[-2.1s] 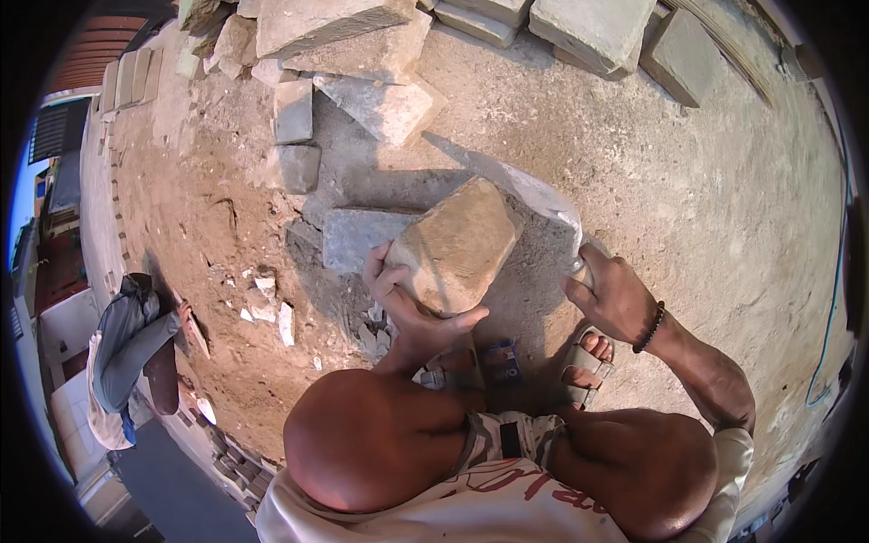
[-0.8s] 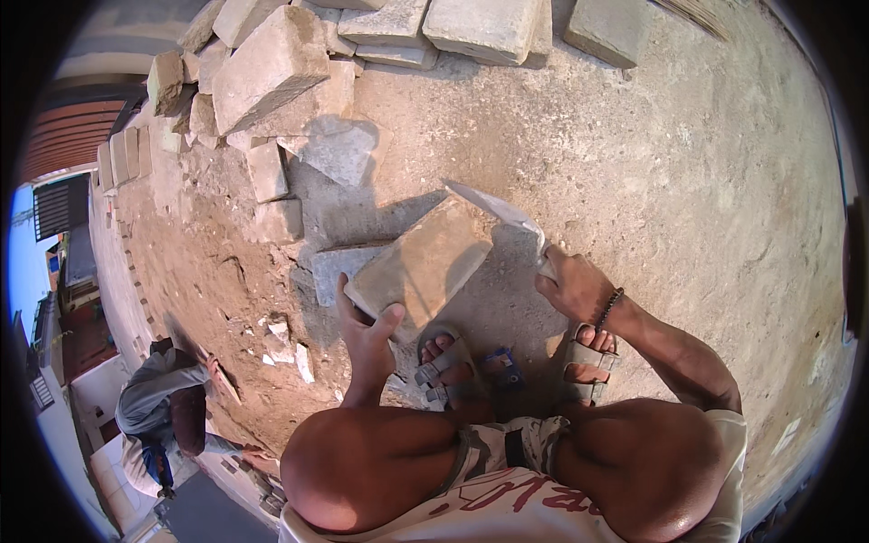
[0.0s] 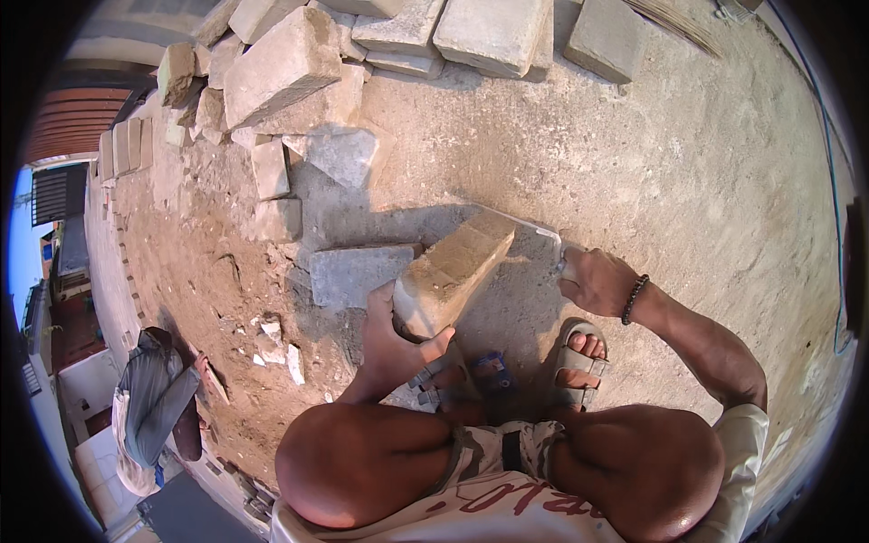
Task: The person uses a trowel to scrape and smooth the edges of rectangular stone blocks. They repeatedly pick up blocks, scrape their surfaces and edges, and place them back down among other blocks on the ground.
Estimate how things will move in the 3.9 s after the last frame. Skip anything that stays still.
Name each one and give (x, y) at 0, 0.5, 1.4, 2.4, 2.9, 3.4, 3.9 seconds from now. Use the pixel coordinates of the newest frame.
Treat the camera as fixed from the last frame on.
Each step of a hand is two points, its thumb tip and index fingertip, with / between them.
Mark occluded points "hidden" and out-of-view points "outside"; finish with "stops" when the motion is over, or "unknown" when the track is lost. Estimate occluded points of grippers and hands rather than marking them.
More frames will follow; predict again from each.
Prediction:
metal trowel with wooden handle: (519, 221) (488, 213) (559, 214) (512, 271) (433, 231) (410, 249) (442, 246)
rectangular stone block with tan sides: (454, 271) (447, 281) (437, 301) (454, 285) (355, 289) (358, 290) (344, 289)
left hand: (448, 331)/(400, 280) (439, 344)/(395, 292) (401, 352)/(371, 304) (420, 335)/(412, 272) (348, 341)/(321, 293) (359, 329)/(318, 286) (371, 332)/(317, 289)
right hand: (565, 287)/(574, 272) (561, 290)/(571, 274) (567, 297)/(569, 297) (529, 332)/(528, 336) (489, 324)/(495, 303) (457, 308)/(465, 290) (474, 310)/(480, 293)

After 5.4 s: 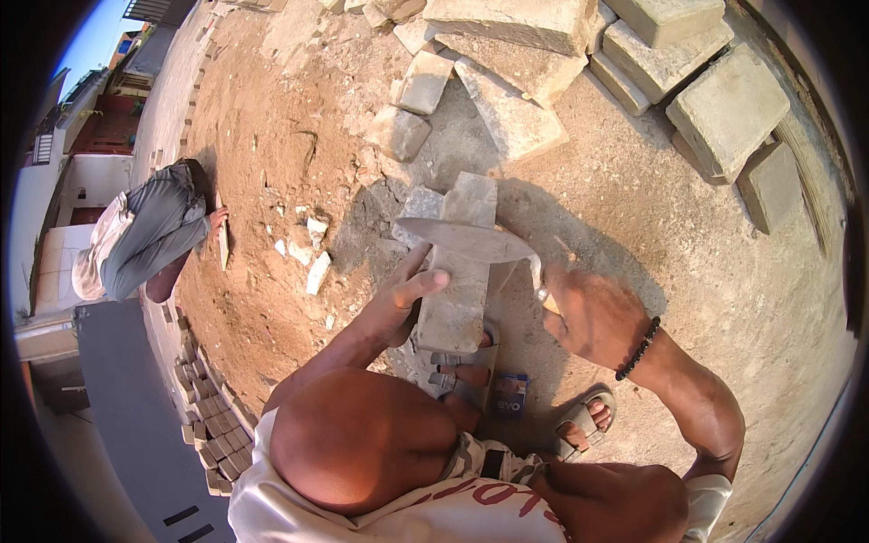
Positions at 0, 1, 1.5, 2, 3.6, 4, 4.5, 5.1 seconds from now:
metal trowel with wooden handle: (482, 243) (433, 301) (440, 319) (490, 161) (483, 220) (481, 212) (611, 267) (678, 383)
rectangular stone block with tan sides: (459, 265) (453, 254) (460, 258) (458, 266) (417, 267) (413, 269) (468, 267) (789, 289)
left hand: (442, 277)/(443, 241) (420, 253)/(469, 261) (422, 260)/(469, 260) (413, 254)/(467, 250) (372, 246)/(413, 230) (363, 253)/(405, 238) (441, 266)/(471, 242) (785, 317)/(798, 242)
right hand: (556, 305)/(565, 281) (544, 338)/(539, 310) (540, 343)/(530, 315) (566, 220)/(567, 194) (523, 299)/(525, 277) (508, 289)/(522, 268) (602, 351)/(611, 333) (627, 418)/(630, 421)

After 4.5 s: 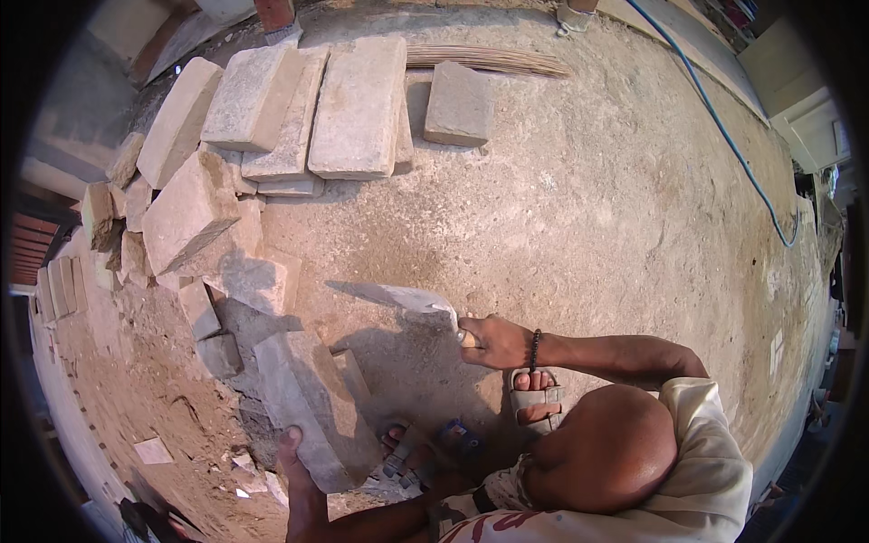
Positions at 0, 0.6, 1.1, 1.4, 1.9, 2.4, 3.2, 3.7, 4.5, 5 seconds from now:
metal trowel with wooden handle: (407, 301) (561, 292) (529, 274) (507, 289) (454, 317) (379, 381) (389, 349) (378, 311) (332, 336) (358, 332)
rectangular stone block with tan sides: (315, 409) (547, 142) (559, 145) stops
rectangular grey stone block: (349, 376) (349, 376) (349, 376) (349, 376) (349, 376) (357, 380) (349, 400) (325, 395) (335, 400) (339, 399)
left hand: (292, 428)/(305, 390) (566, 162)/(514, 106) (320, 361)/(303, 304) (299, 437)/(270, 389) (308, 433)/(294, 377) (388, 413)/(310, 365) (339, 435)/(286, 417) (339, 428)/(280, 404) (355, 432)/(298, 412) (358, 434)/(299, 416)
right hand: (463, 356)/(461, 335) (556, 356)/(561, 354) (539, 339)/(543, 334) (523, 352)/(530, 344) (495, 378)/(494, 361) (448, 422)/(442, 400) (435, 393)/(433, 372) (441, 377)/(435, 350) (400, 386)/(394, 364) (401, 368)/(400, 350)

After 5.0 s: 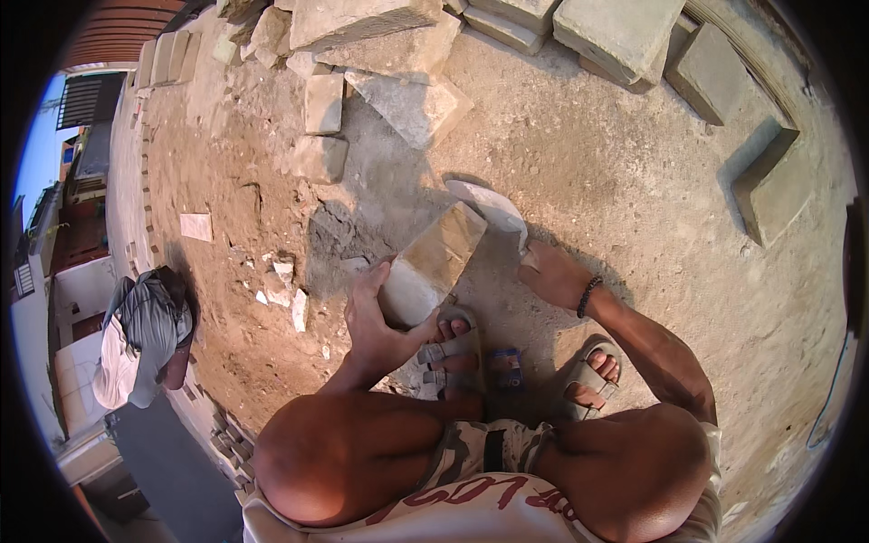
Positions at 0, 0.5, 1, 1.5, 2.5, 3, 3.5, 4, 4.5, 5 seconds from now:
metal trowel with wooden handle: (494, 209) (460, 213) (468, 213) (449, 287) (534, 177) (561, 203) (468, 238) (439, 288) (429, 247) (442, 236)
rectangular grey stone block: (432, 265) (425, 280) (424, 280) (429, 269) (456, 249) (473, 271) (454, 276) (455, 283) (442, 281) (443, 273)
left hand: (432, 312)/(385, 263) (426, 326)/(377, 283) (419, 331)/(367, 289) (423, 320)/(367, 278) (427, 318)/(379, 262) (428, 317)/(425, 275) (405, 333)/(411, 283) (401, 346)/(412, 309) (396, 323)/(397, 295) (405, 307)/(394, 279)
right hand: (516, 271)/(523, 253) (508, 280)/(515, 254) (507, 284)/(512, 261) (504, 333)/(505, 303) (543, 286)/(549, 266) (592, 293)/(594, 264) (522, 306)/(528, 282) (508, 323)/(511, 296) (503, 293)/(499, 269) (511, 286)/(512, 259)

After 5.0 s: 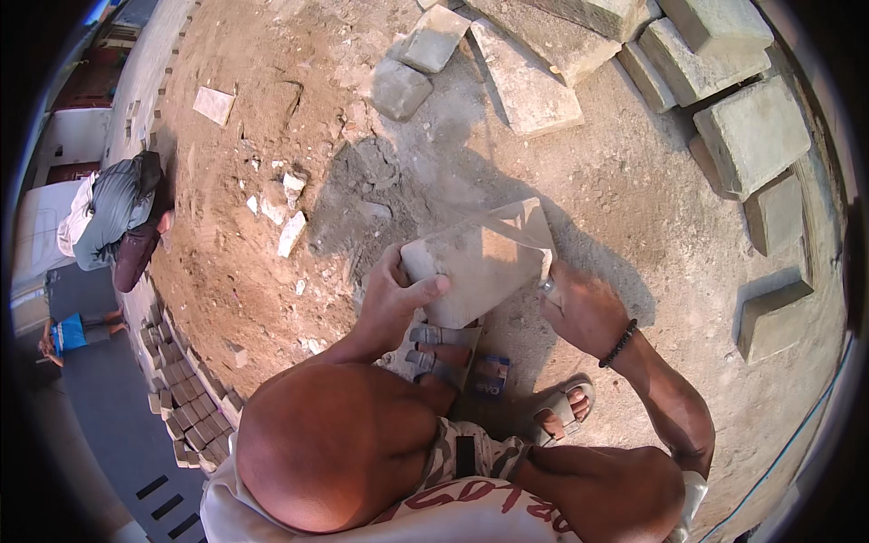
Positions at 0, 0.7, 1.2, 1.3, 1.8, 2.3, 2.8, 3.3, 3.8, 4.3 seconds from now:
metal trowel with wooden handle: (501, 228) (515, 161) (520, 178) (521, 208) (535, 257) (524, 285) (526, 245) (476, 288) (571, 222) (483, 273)
rectangular grey stone block: (477, 262) (478, 261) (481, 259) (484, 259) (488, 258) (486, 254) stops
left hand: (446, 284)/(432, 248) (461, 270)/(437, 239) (460, 270)/(434, 243) (462, 267)/(437, 237) (433, 245)/(437, 223) (424, 239)/(434, 232) (417, 234)/(429, 234) (413, 239)/(422, 243) (423, 237)/(427, 241) (424, 241)/(426, 244)
right hand: (547, 305)/(557, 280) (532, 285)/(537, 255) (537, 284)/(544, 253) (532, 289)/(541, 260) (548, 339)/(561, 319) (534, 354)/(546, 327) (540, 326)/(550, 309) (520, 343)/(534, 322) (555, 300)/(567, 286) (525, 325)/(534, 302)

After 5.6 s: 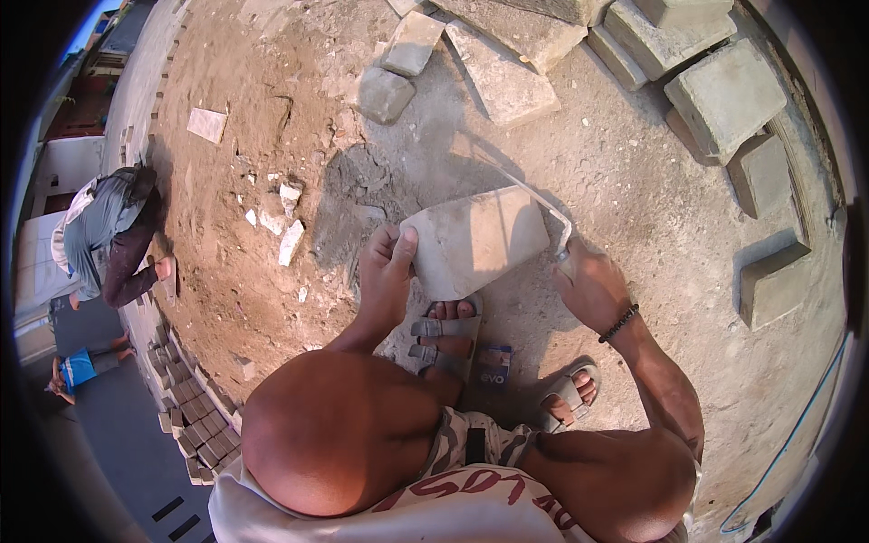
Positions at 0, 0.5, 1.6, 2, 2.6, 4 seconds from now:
metal trowel with wooden handle: (524, 189) (493, 229) (472, 180) (468, 320) (491, 269) (557, 217)
rectangular grey stone block: (474, 242) (475, 238) (466, 232) (474, 231) (470, 232) (439, 250)
left hand: (406, 230)/(414, 242) (409, 224)/(416, 237) (413, 221)/(417, 229) (411, 218)/(412, 229) (411, 231)/(402, 229) (389, 264)/(390, 241)
right hand: (545, 275)/(557, 257) (525, 288)/(536, 264) (512, 296)/(524, 263) (512, 338)/(523, 315) (522, 328)/(535, 313) (541, 304)/(542, 295)

